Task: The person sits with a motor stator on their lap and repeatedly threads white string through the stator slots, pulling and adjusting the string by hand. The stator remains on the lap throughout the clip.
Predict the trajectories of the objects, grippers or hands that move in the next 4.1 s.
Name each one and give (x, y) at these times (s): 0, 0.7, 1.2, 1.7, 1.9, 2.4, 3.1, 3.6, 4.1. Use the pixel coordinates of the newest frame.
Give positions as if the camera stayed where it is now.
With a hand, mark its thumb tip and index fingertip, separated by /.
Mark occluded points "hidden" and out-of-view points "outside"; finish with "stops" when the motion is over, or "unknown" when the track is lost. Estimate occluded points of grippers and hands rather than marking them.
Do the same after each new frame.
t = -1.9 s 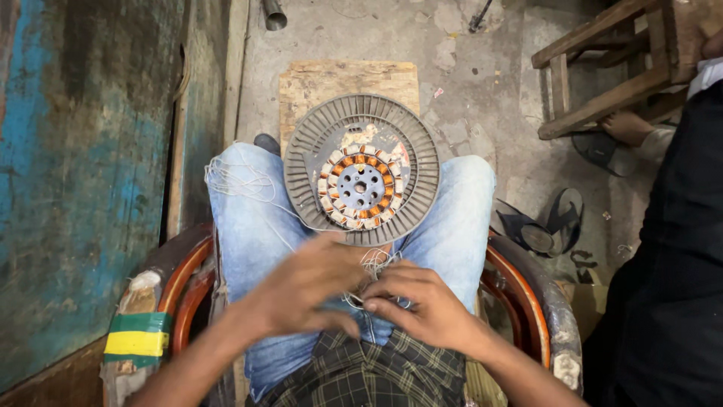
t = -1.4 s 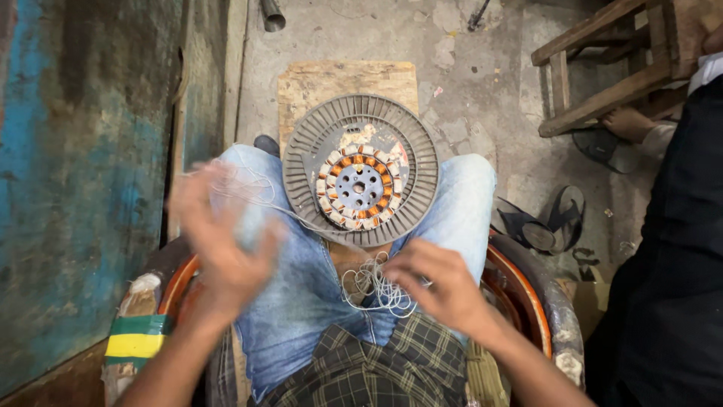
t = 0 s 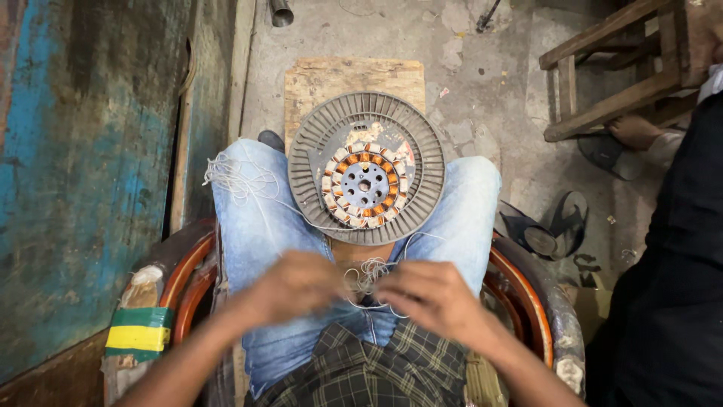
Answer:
white string: (366, 280) (341, 222) (361, 272) (370, 279) (319, 233) (369, 278) (368, 282) (371, 276) (362, 271)
left hand: (327, 289)/(333, 284) (224, 187)/(241, 193) (326, 273)/(334, 260) (356, 313)/(346, 294) (227, 201)/(252, 208) (343, 315)/(354, 301) (339, 280)/(353, 275) (355, 309)/(363, 279) (336, 288)/(334, 250)
right hand: (381, 296)/(378, 283) (425, 247)/(424, 238) (385, 286)/(386, 275) (385, 304)/(378, 297) (407, 281)/(401, 275) (390, 291)/(383, 285) (387, 297)/(383, 292) (382, 307)/(378, 300) (384, 304)/(380, 295)

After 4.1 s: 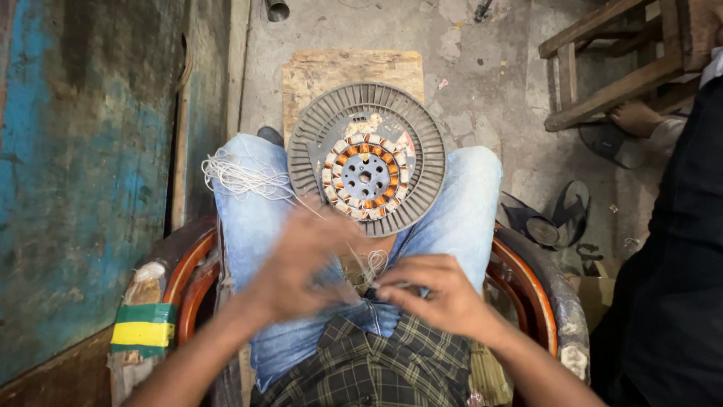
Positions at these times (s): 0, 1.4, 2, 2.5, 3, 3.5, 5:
white string: (364, 262) (311, 201) (291, 195) (254, 182) (262, 187) (254, 183) (249, 184)
left hand: (339, 279)/(336, 241) (231, 188)/(249, 190) (204, 171)/(229, 181) (328, 258)/(339, 261) (228, 216)/(245, 243) (341, 339)/(328, 329) (348, 249)/(347, 238)
right hand: (387, 295)/(382, 285) (426, 247)/(420, 245) (425, 244)/(420, 241) (399, 276)/(394, 268) (470, 193)/(474, 180) (495, 180)/(499, 173) (400, 259)/(406, 249)

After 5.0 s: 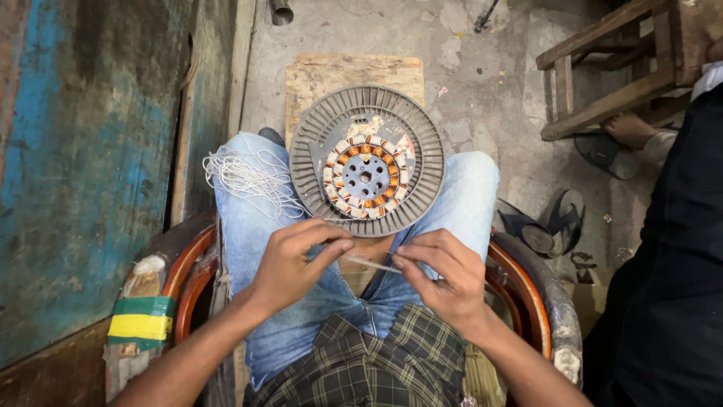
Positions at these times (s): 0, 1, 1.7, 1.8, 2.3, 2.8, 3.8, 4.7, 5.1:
left hand: (347, 248)/(346, 237) (350, 227)/(347, 223) (353, 233)/(349, 211) (359, 238)/(360, 219) (364, 234)/(355, 213) (338, 229)/(343, 217) (337, 219)/(336, 210) stops
right hand: (397, 258)/(403, 248) (392, 232)/(389, 216) (402, 225)/(408, 217) (395, 228)/(401, 219) (391, 231)/(400, 226) (402, 200)/(412, 201) (387, 197)/(397, 197) (388, 172)/(392, 172) (390, 166)/(397, 168)

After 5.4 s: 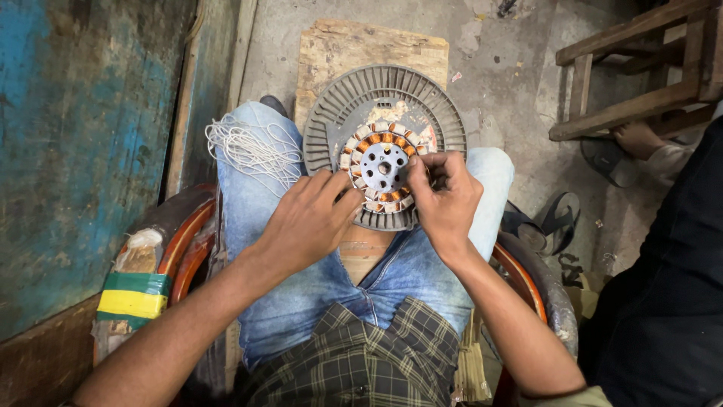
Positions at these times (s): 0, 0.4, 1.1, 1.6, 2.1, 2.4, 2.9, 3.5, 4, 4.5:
white string: (254, 151) (255, 150) (256, 151) (260, 154) (269, 159) (270, 156) (271, 155) (338, 197) (387, 226) (383, 227)
left hand: (355, 210)/(354, 200) (355, 211)/(354, 199) (361, 212)/(366, 192) (380, 213)/(377, 202) (384, 250)/(386, 251) (379, 343)/(374, 343) (329, 208)/(328, 201) (381, 304)/(383, 306) (369, 255)/(393, 246) (385, 340)/(389, 334)
right hand: (415, 160)/(423, 164) (409, 162)/(416, 163) (405, 167)/(408, 163) (404, 170)/(408, 167) (354, 338)/(345, 328) (390, 282)/(395, 273) (383, 300)/(377, 287) (386, 266)/(379, 263) (403, 401)/(393, 396) (382, 260)/(376, 244)

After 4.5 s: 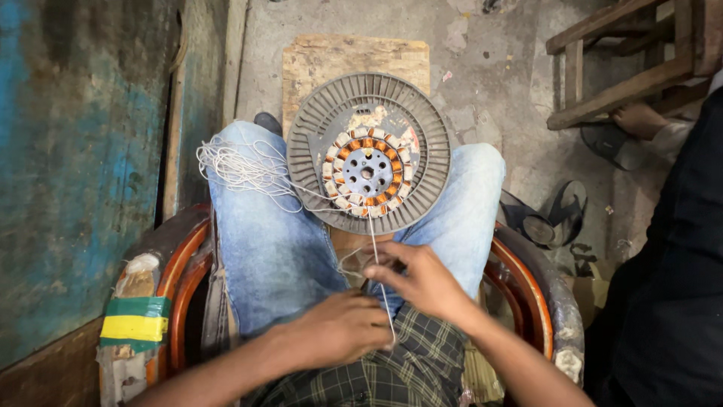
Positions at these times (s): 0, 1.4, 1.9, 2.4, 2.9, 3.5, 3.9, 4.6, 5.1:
white string: (373, 232) (372, 236) (375, 242) (370, 241) (368, 242) (370, 244) (374, 249) (373, 250) (378, 260)
left hand: (383, 346)/(387, 340) (381, 377)/(386, 375) (378, 329)/(386, 335) (361, 259)/(378, 270) (356, 260)/(382, 261) (370, 274)/(389, 270) (380, 364)/(380, 358) (372, 325)/(374, 322) (383, 366)/(376, 366)
right hand: (373, 265)/(367, 250) (385, 254)/(367, 249) (384, 304)/(370, 302) (398, 367)/(391, 369) (398, 395)/(393, 395) (401, 366)/(390, 364) (388, 254)/(371, 250) (384, 298)/(367, 294) (384, 256)/(363, 254)

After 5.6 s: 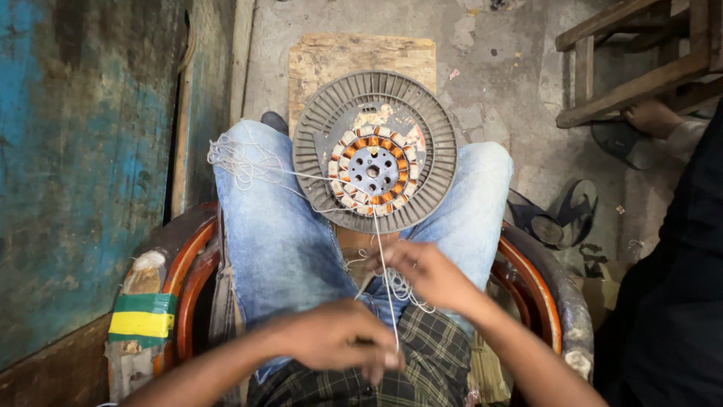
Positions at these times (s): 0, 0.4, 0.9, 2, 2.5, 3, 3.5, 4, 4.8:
white string: (383, 262) (385, 264) (392, 265) (380, 258) (384, 269) (380, 254) (395, 272) (390, 263) (396, 268)
left hand: (384, 358)/(383, 366) (357, 252)/(375, 265) (363, 257)/(387, 263) (377, 307)/(389, 303) (382, 375)/(377, 380) (374, 341)/(386, 351) (369, 265)/(392, 264) (373, 279)/(385, 277) (365, 265)/(383, 278)
right hand: (382, 264)/(369, 270) (384, 368)/(375, 368) (396, 391)/(387, 389) (382, 315)/(366, 314) (393, 261)/(373, 255) (376, 305)/(368, 307) (391, 391)/(387, 395) (405, 356)/(396, 358) (387, 373)/(386, 379)

